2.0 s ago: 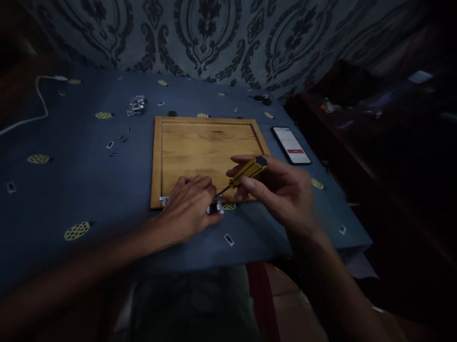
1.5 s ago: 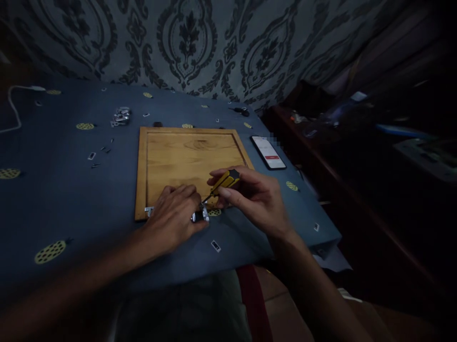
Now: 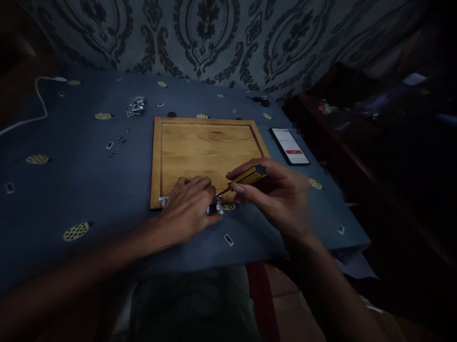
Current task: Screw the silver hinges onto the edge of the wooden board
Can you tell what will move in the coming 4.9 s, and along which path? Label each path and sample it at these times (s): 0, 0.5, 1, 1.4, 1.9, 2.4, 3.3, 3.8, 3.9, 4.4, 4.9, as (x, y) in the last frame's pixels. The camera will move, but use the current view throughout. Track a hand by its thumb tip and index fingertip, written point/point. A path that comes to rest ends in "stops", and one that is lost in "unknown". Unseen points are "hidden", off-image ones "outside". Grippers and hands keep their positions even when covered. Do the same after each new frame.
yellow and black screwdriver: (244, 178) (255, 176) (250, 177) (246, 175) (246, 177) (245, 177) (254, 177) (250, 180) (251, 180) (265, 183) (258, 180)
right hand: (226, 184)/(232, 180) (241, 175)/(248, 175) (234, 176)/(242, 178) (238, 178)/(235, 170) (233, 181)/(236, 175) (235, 180)/(233, 169) (246, 177)/(244, 166) (236, 182)/(242, 180) (235, 181)/(243, 181) (246, 178)/(261, 175) (246, 177)/(254, 180)

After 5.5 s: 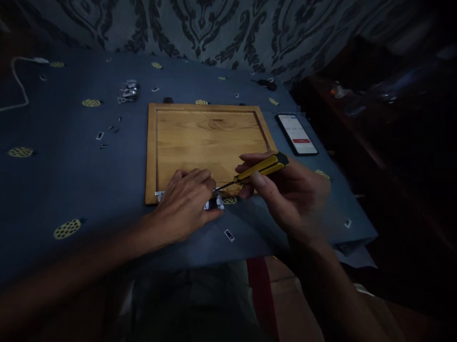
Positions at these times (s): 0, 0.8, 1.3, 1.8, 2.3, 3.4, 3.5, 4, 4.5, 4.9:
yellow and black screwdriver: (256, 171) (282, 172) (264, 173) (257, 175) (271, 177) (256, 174) (256, 173) (255, 174) (269, 176) (260, 177)
right hand: (244, 173)/(239, 166) (262, 168)/(263, 167) (250, 171)/(252, 168) (239, 174)/(246, 178) (250, 172)/(258, 178) (241, 175)/(241, 172) (240, 176)/(240, 172) (235, 175)/(246, 177) (252, 174)/(254, 171) (245, 176)/(248, 175)

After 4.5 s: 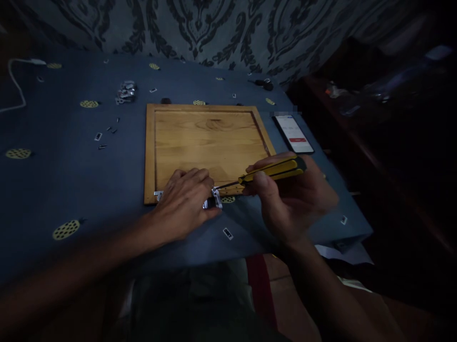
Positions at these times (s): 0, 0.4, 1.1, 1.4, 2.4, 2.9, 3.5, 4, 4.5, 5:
yellow and black screwdriver: (266, 174) (257, 175) (255, 174) (252, 176) (259, 175) (255, 177) (253, 174) (263, 176) (256, 175) (250, 174)
right hand: (249, 172)/(251, 169) (242, 175)/(245, 173) (239, 178)/(232, 172) (239, 181)/(227, 170) (245, 177)/(237, 171) (239, 179)/(234, 177) (228, 177)/(235, 176) (245, 174)/(244, 176) (232, 177)/(237, 176) (227, 181)/(230, 178)

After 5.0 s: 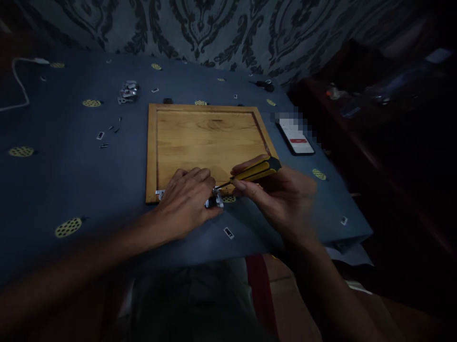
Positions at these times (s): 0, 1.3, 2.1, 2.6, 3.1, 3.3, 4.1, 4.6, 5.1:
yellow and black screwdriver: (251, 173) (268, 175) (261, 174) (257, 174) (254, 172) (253, 172) (264, 171) (256, 172) (254, 172)
right hand: (229, 180)/(232, 177) (243, 174)/(249, 181) unknown

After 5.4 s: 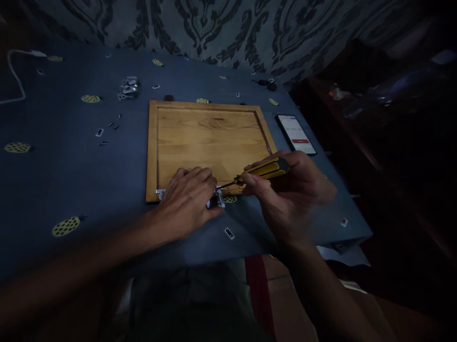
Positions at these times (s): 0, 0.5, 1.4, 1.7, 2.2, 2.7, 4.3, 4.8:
yellow and black screwdriver: (258, 173) (255, 173) (266, 177) (272, 181) (261, 181) (264, 180) hidden hidden
left hand: (221, 206)/(213, 194) (221, 205)/(212, 194) (221, 207)/(211, 195) (221, 208)/(212, 195) (220, 208)/(213, 196) (220, 209)/(213, 196) (114, 140)/(123, 139) (105, 141)/(98, 133)
right hand: (237, 173)/(257, 178) (234, 169)/(258, 181) (249, 169)/(264, 183) (255, 174)/(269, 182) (248, 178)/(260, 180) (251, 176)/(264, 182) unknown

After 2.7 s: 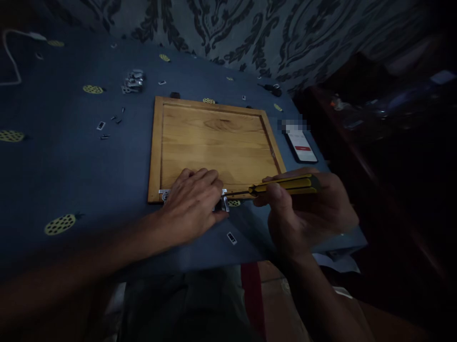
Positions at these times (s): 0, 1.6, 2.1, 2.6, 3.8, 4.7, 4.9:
yellow and black screwdriver: (277, 187) hidden hidden (273, 179) (286, 180) (281, 182) (282, 181)
small dark screw: (123, 109) hidden hidden hidden (148, 112) (232, 187) (240, 193)
left hand: (223, 212)/(216, 199) (116, 134)/(125, 134) (106, 135)/(98, 125) (126, 112)/(119, 103) (155, 115)/(149, 114) (218, 186)/(215, 185) (223, 193)/(222, 193)

